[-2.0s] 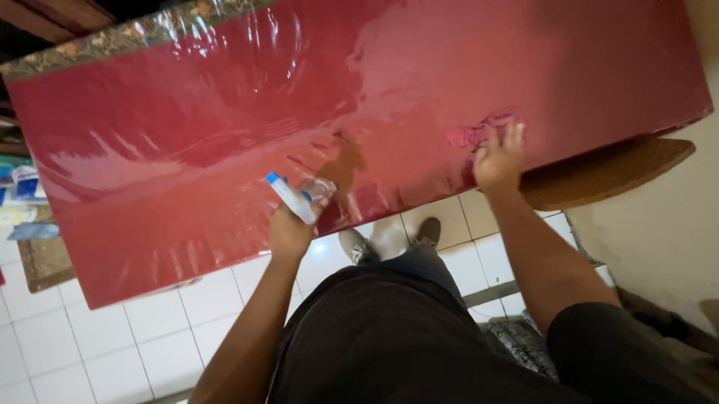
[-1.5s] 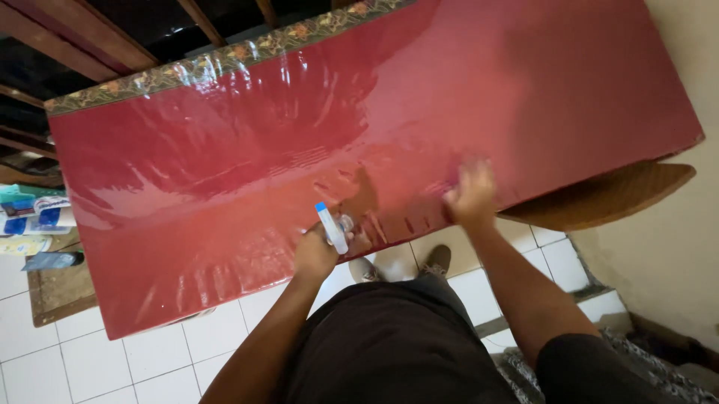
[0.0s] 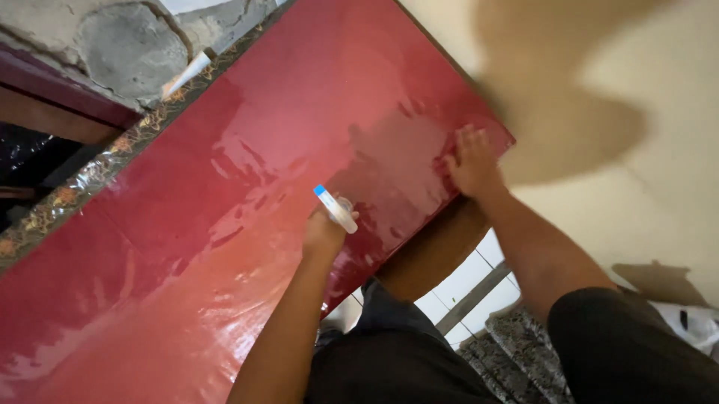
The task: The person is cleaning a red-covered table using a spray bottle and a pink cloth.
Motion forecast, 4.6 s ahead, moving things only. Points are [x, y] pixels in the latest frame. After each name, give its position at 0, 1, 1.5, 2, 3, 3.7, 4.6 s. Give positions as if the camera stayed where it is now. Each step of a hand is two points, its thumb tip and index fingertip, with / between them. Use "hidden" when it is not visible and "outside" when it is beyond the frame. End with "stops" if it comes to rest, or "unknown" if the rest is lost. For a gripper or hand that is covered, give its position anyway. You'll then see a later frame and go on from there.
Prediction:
clear spray bottle with white and blue head: [338, 210] [355, 197] [355, 197] [355, 197] [355, 197] [355, 197] [386, 214]
pink cloth: [469, 147] [411, 116] [420, 12] outside [418, 15] [436, 139] [425, 211]
left hand: [346, 211]/[349, 205] [331, 164]/[303, 106] [326, 159]/[302, 95] [325, 158]/[303, 94] [333, 169]/[310, 105] [338, 181]/[307, 123] [393, 221]/[380, 199]
right hand: [446, 161]/[459, 133] [413, 129]/[408, 102] [407, 28]/outside outside [408, 39]/[401, 22] [433, 154]/[437, 134] [426, 226]/[415, 204]

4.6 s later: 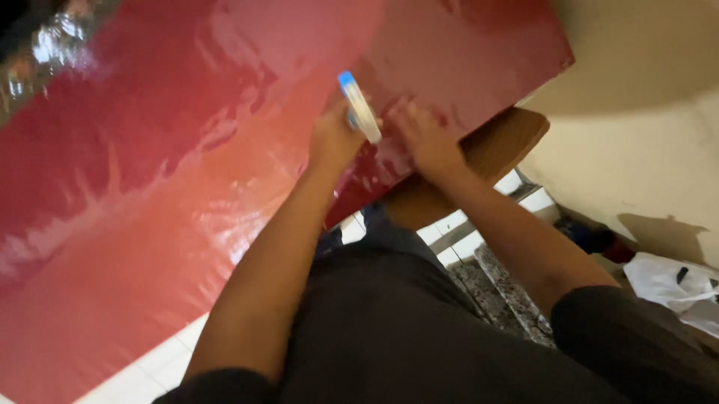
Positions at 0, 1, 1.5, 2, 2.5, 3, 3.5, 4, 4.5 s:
clear spray bottle with white and blue head: [359, 110] [202, 233] [99, 255] stops
pink cloth: [413, 119] [407, 134] [304, 196] [273, 154] [237, 161] [224, 138] [241, 169] [264, 131] outside
left hand: [373, 125]/[360, 98] [238, 240]/[206, 217] [263, 278]/[258, 243] [198, 171]/[204, 162] [221, 141]/[213, 151] [229, 167]/[171, 118] [224, 165]/[222, 128] [179, 159]/[175, 150] outside
right hand: [413, 137]/[402, 110] [372, 164]/[372, 133] [314, 177]/[289, 179] [342, 102]/[329, 115] [300, 101]/[297, 20] [242, 104]/[239, 91] [151, 124]/[102, 42] [322, 16]/[360, 37] outside

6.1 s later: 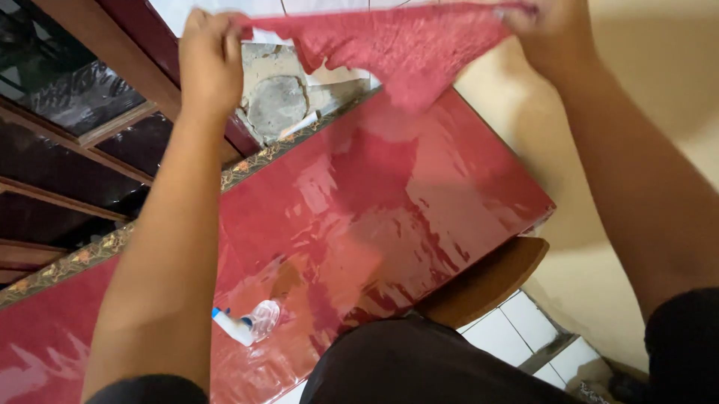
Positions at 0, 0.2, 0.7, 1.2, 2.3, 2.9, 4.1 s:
pink cloth: [399, 47] [388, 131] [396, 206] [397, 208] [372, 181] [373, 192] [404, 220]
left hand: [238, 38]/[243, 34] [283, 174]/[286, 173] [334, 307]/[336, 292] [315, 220]/[312, 219] [385, 233]/[386, 241] [377, 226]/[379, 229] [385, 276]/[380, 267]

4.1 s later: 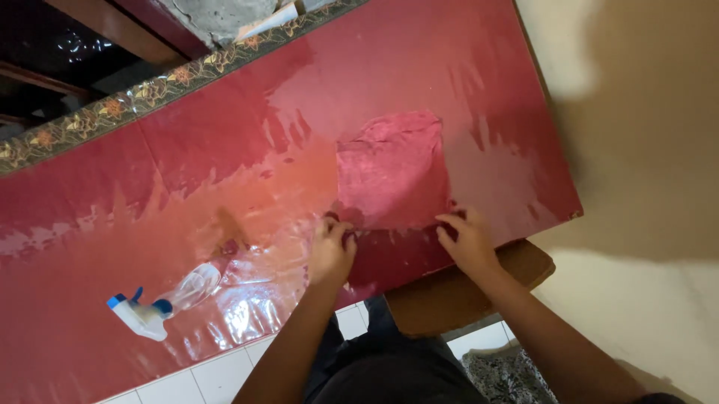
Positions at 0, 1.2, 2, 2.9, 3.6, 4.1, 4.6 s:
pink cloth: [392, 171] [390, 192] [395, 193] [390, 196] [397, 191] [441, 158] [436, 22]
left hand: [352, 237]/[349, 225] [345, 208]/[339, 186] [359, 236]/[356, 217] [350, 231]/[355, 210] [341, 227]/[336, 212] [406, 153]/[403, 135] [389, 122]/[379, 95]
right hand: [441, 227]/[441, 214] [426, 214]/[430, 205] [422, 182]/[421, 164] [434, 214]/[432, 205] [374, 218]/[356, 199] [411, 187]/[416, 148] [420, 33]/outside

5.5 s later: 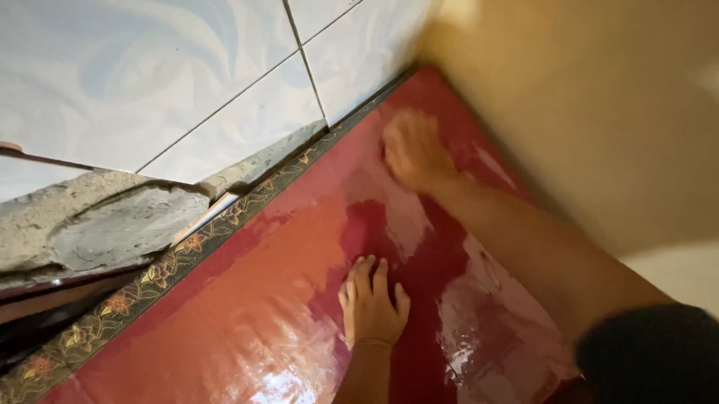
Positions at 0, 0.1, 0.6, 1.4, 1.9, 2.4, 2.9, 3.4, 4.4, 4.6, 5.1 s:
pink cloth: [407, 144] [420, 126] [436, 128] [538, 252] [489, 274] [439, 246] [407, 175] [509, 343] outside outside outside
left hand: [399, 286]/[383, 260] [398, 287]/[383, 261] [400, 288]/[387, 262] [399, 293]/[383, 273] [400, 291]/[381, 269] [397, 291]/[381, 266] [410, 287]/[388, 262] [442, 395]/[426, 367] outside outside outside
right hand: [389, 150]/[389, 140] [397, 129]/[399, 119] [416, 119]/[422, 113] [508, 229]/[526, 201] [457, 231]/[482, 204] [431, 266]/[420, 222] [397, 208]/[399, 179] [519, 375]/[522, 342] outside outside outside

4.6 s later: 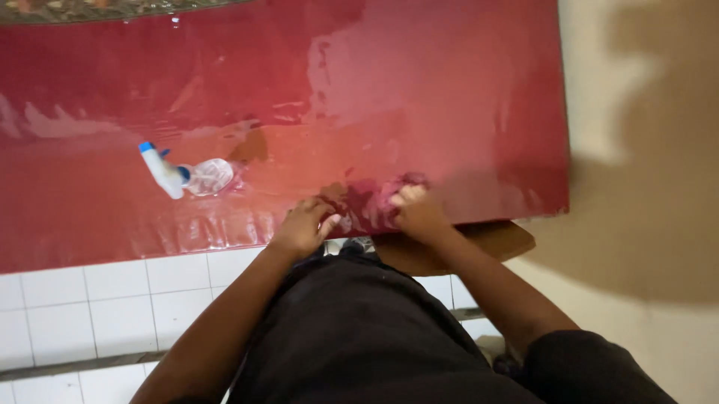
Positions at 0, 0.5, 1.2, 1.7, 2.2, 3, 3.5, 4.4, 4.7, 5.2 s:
pink cloth: [402, 194] [417, 182] [374, 186] [400, 167] [381, 123] [386, 14] [284, 95] [512, 175] [338, 155] [303, 154]
left hand: [335, 215]/[330, 208] [302, 230]/[303, 225] [254, 231]/[258, 227] [283, 210]/[285, 209] [303, 140]/[302, 135] [258, 128]/[254, 126] [247, 142]/[244, 139] [328, 177]/[326, 169] [276, 187]/[270, 187] [205, 189]/[141, 156]
right hand: [407, 202]/[407, 190] [396, 201]/[400, 184] [364, 190]/[372, 177] [383, 182]/[399, 163] [365, 148]/[381, 110] [356, 26]/outside [297, 120]/[291, 79] [479, 167]/[510, 164] [340, 193]/[338, 165] [272, 188]/[281, 163]

